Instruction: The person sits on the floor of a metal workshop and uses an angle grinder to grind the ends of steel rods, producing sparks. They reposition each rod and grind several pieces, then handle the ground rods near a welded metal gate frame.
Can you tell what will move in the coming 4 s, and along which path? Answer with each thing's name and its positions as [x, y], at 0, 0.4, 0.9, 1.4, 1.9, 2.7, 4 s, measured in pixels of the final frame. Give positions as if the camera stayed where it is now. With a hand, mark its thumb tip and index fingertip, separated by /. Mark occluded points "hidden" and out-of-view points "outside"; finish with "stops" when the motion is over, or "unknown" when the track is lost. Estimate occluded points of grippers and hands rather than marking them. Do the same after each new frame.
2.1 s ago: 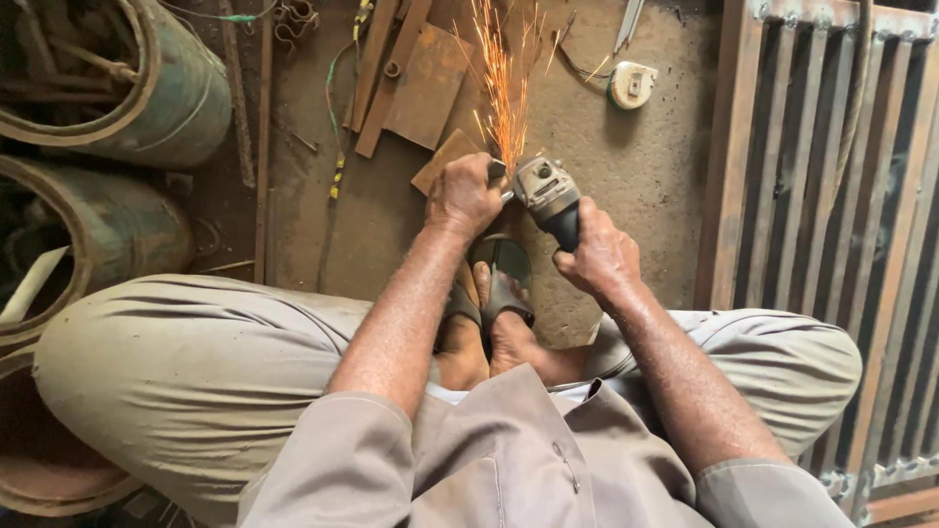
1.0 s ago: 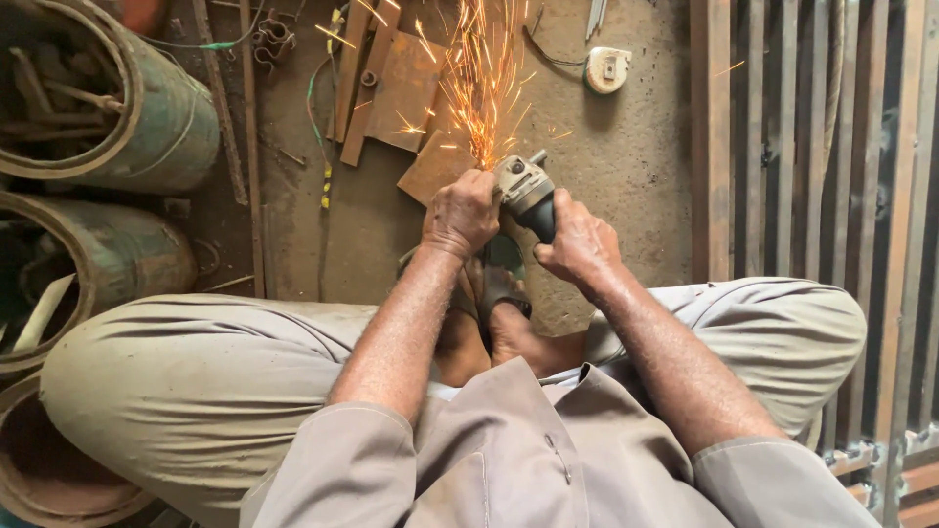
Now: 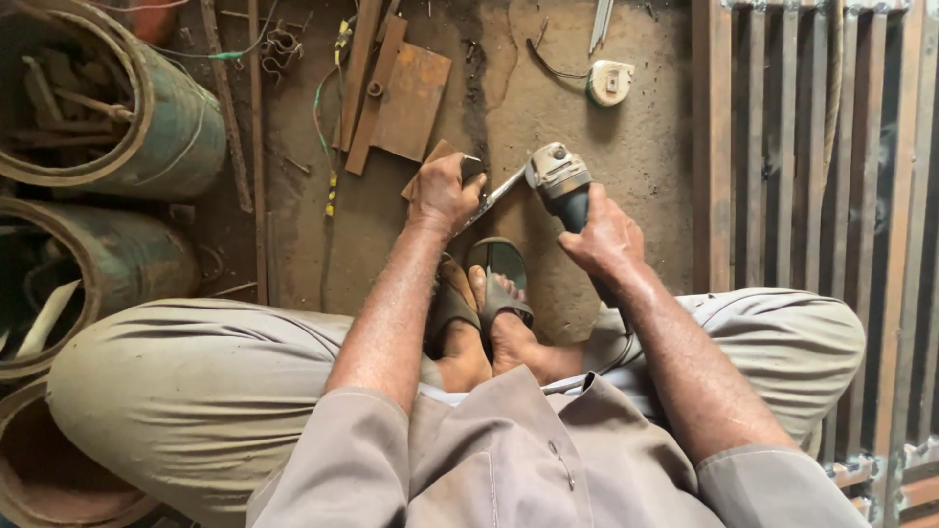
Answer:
angle grinder: [575, 210] [572, 208] [570, 204] [580, 192] [576, 203] [615, 194] [591, 193]
steel rod with welded flat plate: [481, 207] [481, 209] [486, 206] [505, 196] [505, 197] [500, 193] [495, 201]
left hand: [483, 174]/[476, 165] [483, 173]/[476, 162] [487, 170]/[475, 158] [503, 196]/[497, 198] [503, 197]/[495, 198] [499, 186]/[490, 186] [490, 180]/[479, 172]
right hand: [565, 235]/[592, 191] [563, 236]/[587, 193] [563, 234]/[585, 189] [573, 220]/[599, 176] [572, 231]/[595, 190] [600, 213]/[637, 181] [581, 219]/[610, 184]

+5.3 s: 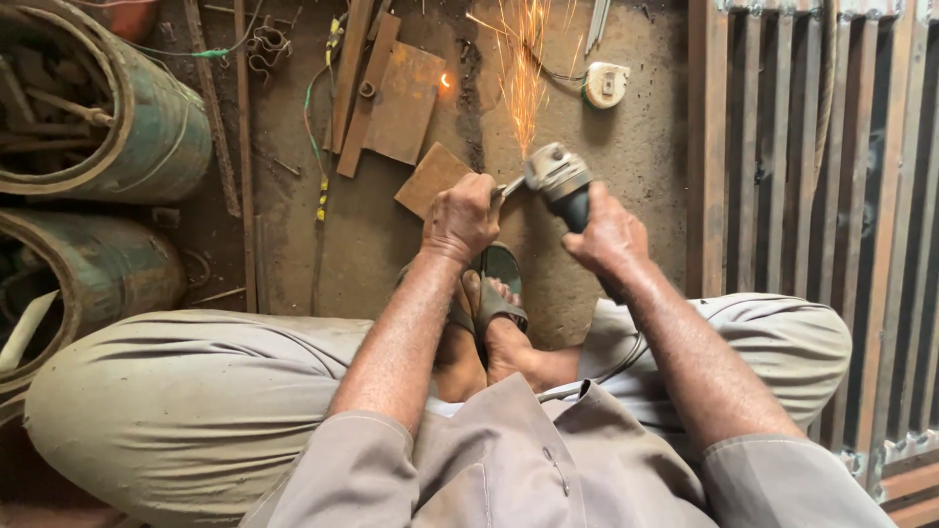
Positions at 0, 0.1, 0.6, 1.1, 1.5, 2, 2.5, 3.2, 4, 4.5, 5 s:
angle grinder: [575, 207] [558, 221] [576, 202] [582, 200] [555, 227] [565, 221] [591, 208] [562, 250] [573, 238] [572, 217] [563, 230]
steel rod with welded flat plate: [500, 199] [499, 200] [494, 197] [478, 211] stops
left hand: [499, 195]/[489, 194] [499, 199]/[490, 197] [491, 188]/[483, 186] [469, 162]/[457, 154] [472, 163]/[457, 153] [468, 164]/[457, 156] [467, 163]/[455, 156] [469, 166]/[458, 156] stops
right hand: [569, 237]/[594, 192] [559, 253]/[575, 202] [568, 230]/[595, 189] [573, 226]/[600, 184] [557, 256]/[572, 204] [562, 251]/[581, 204] [577, 231]/[610, 194] [548, 266]/[566, 228] [555, 254]/[570, 211] [568, 247]/[588, 195] [564, 260]/[579, 205]

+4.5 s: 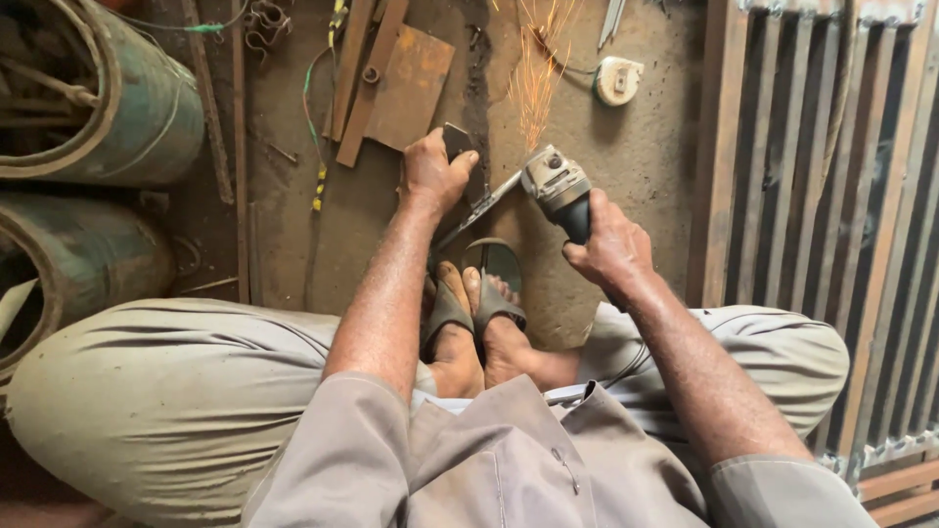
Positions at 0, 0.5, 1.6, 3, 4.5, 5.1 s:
angle grinder: [575, 216] [565, 228] [562, 217] [594, 198] [570, 213] [576, 200]
steel rod with welded flat plate: [481, 205] [485, 205] [490, 202] [490, 208] [488, 209] [503, 191]
left hand: [476, 152]/[461, 142] [478, 152]/[461, 141] [491, 167]/[476, 156] [525, 240]/[520, 244] [525, 253]/[521, 254] [513, 212]/[505, 213]
right hand: [569, 245]/[592, 194] [565, 259]/[582, 203] [563, 248]/[580, 197] [582, 223]/[615, 185] [568, 245]/[591, 199] [571, 230]/[596, 185]

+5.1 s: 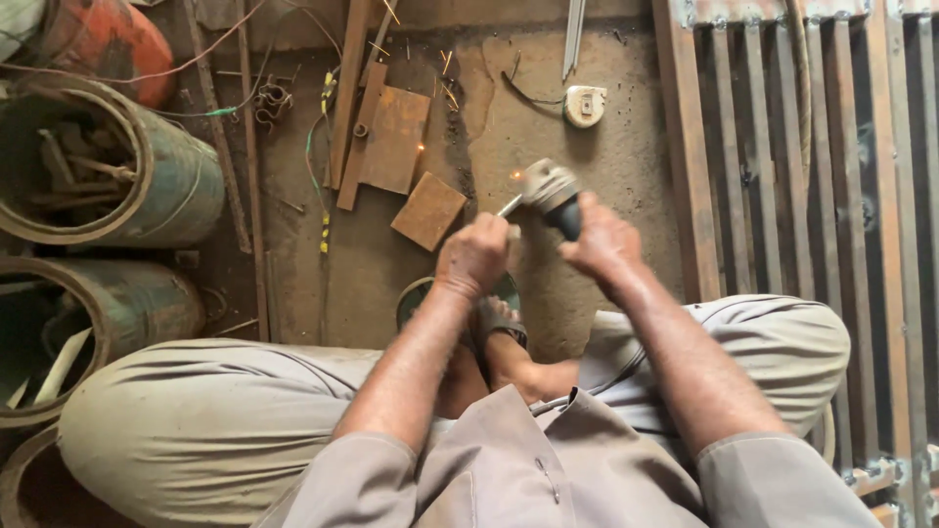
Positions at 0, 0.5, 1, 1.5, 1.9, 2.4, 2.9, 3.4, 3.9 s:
angle grinder: [568, 219] [584, 212] [585, 207] [633, 221] [640, 220] [625, 219] [613, 222] [602, 243] [601, 243]
steel rod with welded flat plate: [496, 219] [494, 217] [495, 218] [497, 209] [509, 135] [477, 215] [468, 229] [468, 237] [473, 236]
left hand: [507, 236]/[500, 238] [493, 212]/[482, 210] [511, 230]/[502, 235] [500, 212]/[501, 203] [496, 155]/[488, 139] [527, 223]/[488, 212] [506, 232]/[483, 234] [481, 261]/[482, 254] [492, 254]/[487, 252]
right hand: [567, 248]/[585, 202] [578, 234]/[603, 191] [578, 232]/[604, 193] [611, 228]/[632, 206] [619, 226]/[640, 202] [604, 225]/[624, 196] [593, 231]/[612, 204] [581, 250]/[607, 232] [580, 256]/[617, 234]

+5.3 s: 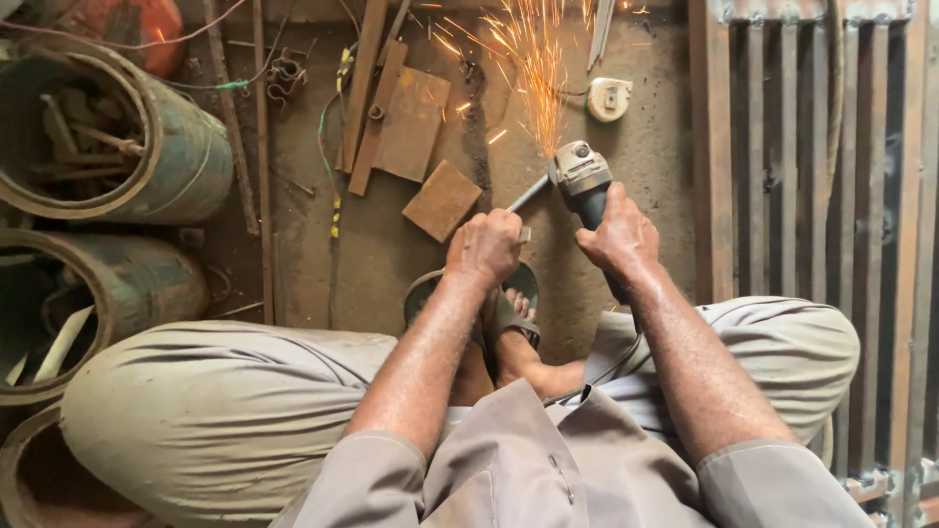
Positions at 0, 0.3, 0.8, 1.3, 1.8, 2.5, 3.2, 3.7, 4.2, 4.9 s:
angle grinder: [593, 210] [596, 211] [612, 214] [593, 215] [594, 208] [583, 222] [597, 212] [598, 209] [595, 209] [569, 230]
left hand: [513, 234]/[511, 234] [516, 245]/[516, 243] [509, 217]/[500, 215] [503, 208]/[493, 203] [507, 208]/[494, 204] [525, 245]/[524, 247] [536, 257]/[530, 260] [536, 254]/[530, 257] [519, 239]/[518, 239] [511, 214]/[498, 214]
right hand: [583, 233]/[613, 197] [584, 235]/[614, 200] [599, 235]/[633, 205] [582, 239]/[614, 198] [584, 233]/[614, 193] [579, 249]/[601, 207] [589, 239]/[616, 200] [589, 237]/[618, 197] [586, 236]/[614, 197] [570, 258]/[587, 208]

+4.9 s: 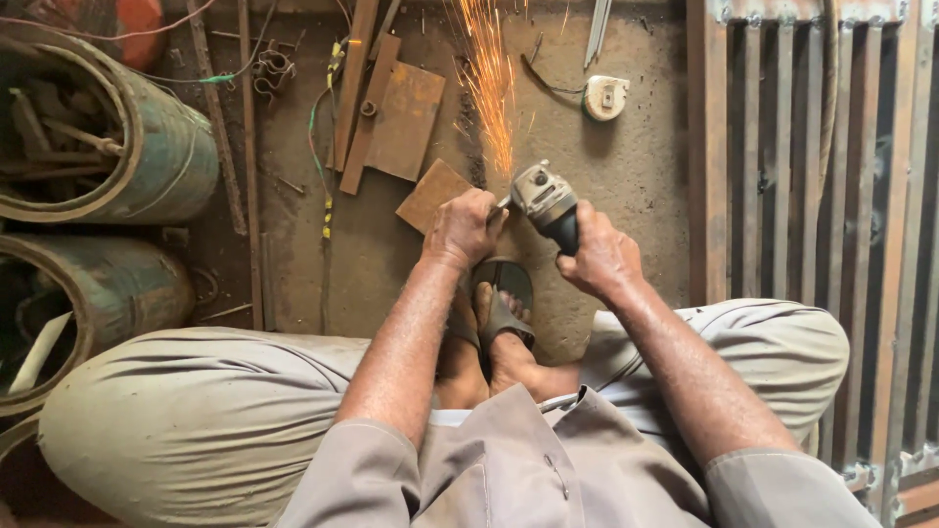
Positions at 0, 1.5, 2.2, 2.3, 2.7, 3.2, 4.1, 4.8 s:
angle grinder: [563, 229] [553, 240] [555, 216] [549, 221] [550, 229] [545, 239] stops
steel rod with welded flat plate: [496, 211] [499, 218] [490, 208] [488, 207] [483, 211] [476, 220] stops
left hand: [506, 213]/[492, 213] [497, 226]/[490, 226] [484, 216]/[476, 213] [484, 217]/[476, 214] [478, 205]/[474, 195] [470, 194]/[464, 186] [464, 191]/[454, 181] [469, 191]/[457, 181]
right hand: [564, 257]/[582, 207] [555, 270]/[567, 208] [559, 249]/[573, 203] [555, 252]/[565, 207] [554, 260]/[567, 211] [550, 273]/[563, 212] stops

